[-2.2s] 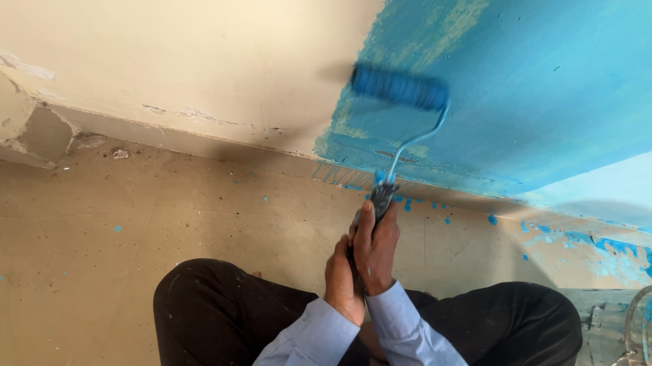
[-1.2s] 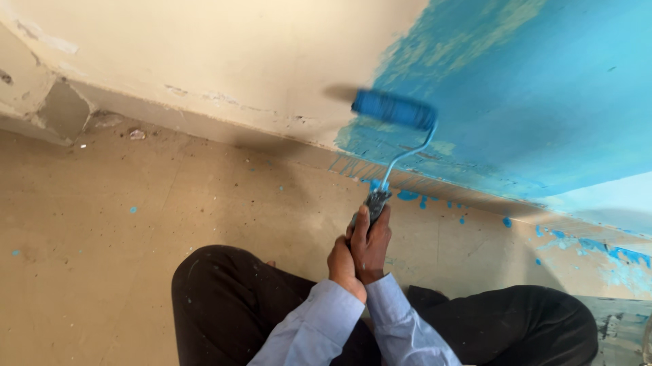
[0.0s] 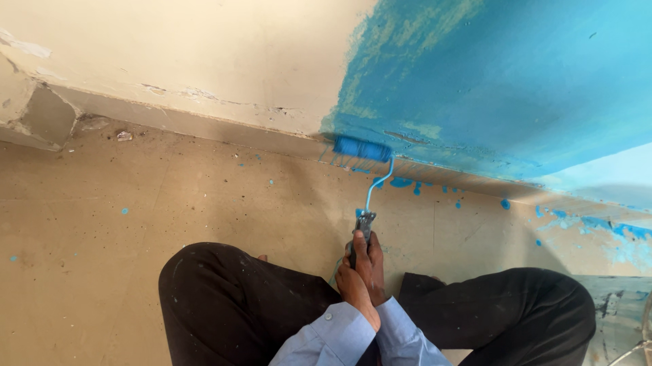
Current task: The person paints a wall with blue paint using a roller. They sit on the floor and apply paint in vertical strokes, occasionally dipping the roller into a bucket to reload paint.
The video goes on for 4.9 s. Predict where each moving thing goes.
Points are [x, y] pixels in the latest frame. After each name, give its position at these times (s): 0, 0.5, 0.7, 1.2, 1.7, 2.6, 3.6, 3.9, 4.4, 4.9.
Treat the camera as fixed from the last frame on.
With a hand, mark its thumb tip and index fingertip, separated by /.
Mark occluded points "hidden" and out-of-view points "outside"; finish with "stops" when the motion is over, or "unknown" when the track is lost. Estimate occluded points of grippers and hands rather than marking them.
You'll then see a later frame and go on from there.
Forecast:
blue paint roller with black handle: [373, 186] [386, 187] [408, 173] [405, 183] [397, 182] [412, 195] [410, 202] [409, 201] [435, 209] [434, 207]
left hand: [340, 263]/[351, 254] [352, 255]/[372, 255] [361, 252]/[379, 251] [361, 254]/[379, 256] [359, 250]/[375, 253] [383, 264]/[391, 261] [387, 275]/[394, 283] [387, 275]/[393, 282] [406, 280]/[412, 281] [406, 282]/[406, 274]
right hand: [357, 231]/[353, 240] [367, 229]/[363, 238] [383, 225]/[378, 231] [384, 231]/[379, 238] [379, 231]/[375, 235] [392, 236]/[391, 242] [393, 249]/[393, 251] [392, 247]/[392, 250] [412, 255]/[413, 259] [413, 254]/[415, 253]

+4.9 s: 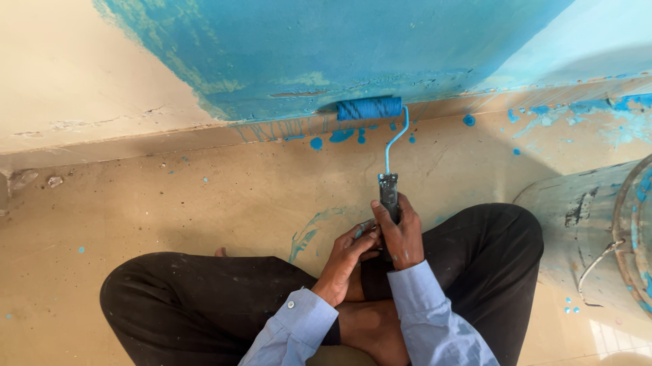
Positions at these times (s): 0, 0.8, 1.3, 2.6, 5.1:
blue paint roller with black handle: [388, 146] [393, 138] [393, 133] [436, 76] [417, 88]
left hand: [374, 233]/[380, 223] [379, 242]/[387, 226] [368, 239]/[376, 218] [350, 223]/[371, 185] unknown
right hand: [376, 203]/[381, 201] [384, 194]/[386, 197] [380, 191]/[384, 189] [408, 186]/[407, 165] [410, 163]/[404, 161]

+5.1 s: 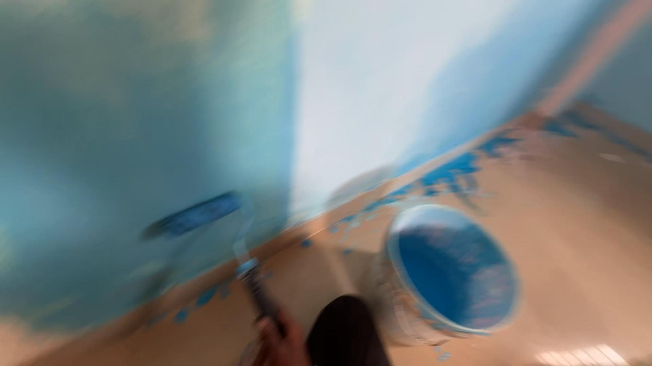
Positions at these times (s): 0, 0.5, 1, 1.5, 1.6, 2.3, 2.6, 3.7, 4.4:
blue paint roller with black handle: [241, 247] [249, 247] [191, 287] [185, 289] [179, 271] [177, 260] [185, 292] [121, 237] [112, 256]
right hand: [258, 308]/[257, 307] [252, 324]/[255, 311] outside/[211, 351] outside outside/[179, 359] [178, 359]/[188, 338] outside/[197, 355] [115, 360]/[133, 346] outside/[128, 357]

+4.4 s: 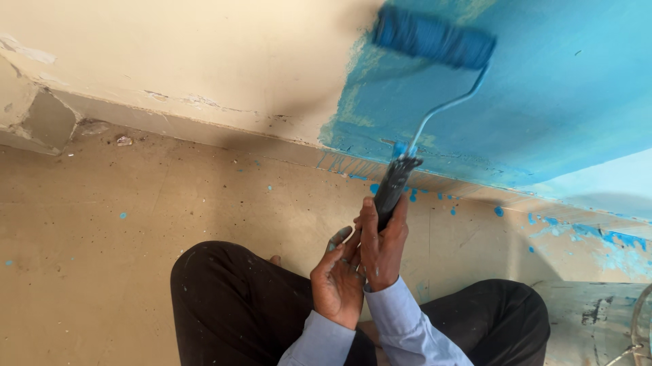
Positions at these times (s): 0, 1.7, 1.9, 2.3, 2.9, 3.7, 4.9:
blue paint roller with black handle: [428, 116] hidden hidden outside outside outside outside
white bucket of blue paint: [606, 325] [606, 325] [606, 325] outside outside outside outside
left hand: [335, 248]/[346, 234] [362, 257]/[364, 254] [527, 356]/[525, 320] outside/[649, 310] outside/[637, 340] outside outside/[648, 319]
right hand: [366, 205]/[375, 201] outside outside outside outside outside outside

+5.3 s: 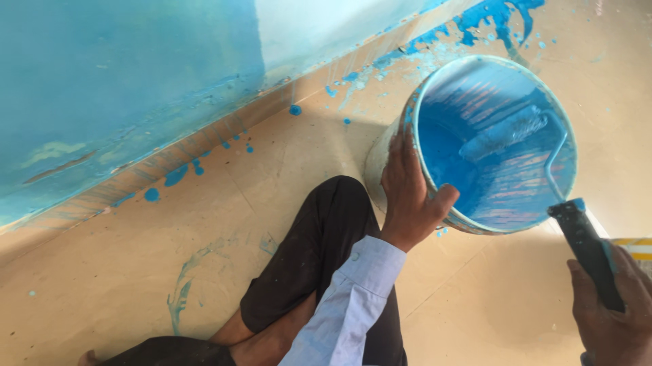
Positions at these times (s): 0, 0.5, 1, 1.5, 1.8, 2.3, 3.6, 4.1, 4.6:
blue paint roller with black handle: [549, 169] [552, 164] [562, 96] [649, 105] [559, 155] outside outside [608, 123] [531, 131]
white bucket of blue paint: [477, 147] [461, 147] stops
left hand: [453, 188]/[409, 127] [324, 270]/[315, 232] [312, 282]/[301, 244] [314, 281]/[304, 245] [311, 280]/[301, 245] [312, 282]/[300, 246] [312, 283]/[301, 247] stops
right hand: [576, 267]/[606, 257] [532, 231]/[559, 219] [539, 216]/[567, 206] [575, 235]/[610, 224] [563, 240]/[566, 250] outside/[620, 258] outside/[641, 253] [543, 196]/[539, 216] [538, 183]/[533, 198]

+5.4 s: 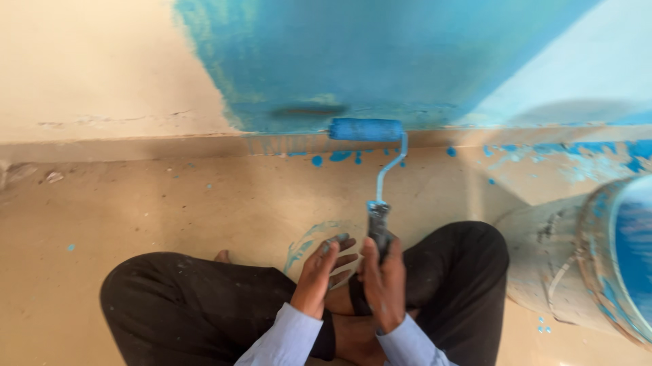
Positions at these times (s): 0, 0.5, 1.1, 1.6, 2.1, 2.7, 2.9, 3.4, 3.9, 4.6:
blue paint roller with black handle: [382, 175] [343, 166] [347, 154] [335, 154] [343, 174] [369, 136] [361, 152] [355, 147] [362, 172] [404, 119]
left hand: [334, 246]/[346, 240] [315, 235]/[328, 234] [316, 235]/[326, 229] [306, 237]/[315, 230] [321, 238]/[328, 235] [334, 247]/[341, 216] [336, 245]/[340, 225] [329, 252]/[336, 224] [350, 258]/[351, 238] [347, 256]/[355, 220]
right hand: [370, 241]/[373, 242] [335, 222]/[339, 228] [335, 218]/[342, 215] [325, 216]/[331, 213] [334, 228]/[340, 226] [355, 204]/[359, 196] [350, 213]/[354, 210] [344, 209]/[349, 207] [357, 224]/[361, 228] [382, 191]/[382, 187]

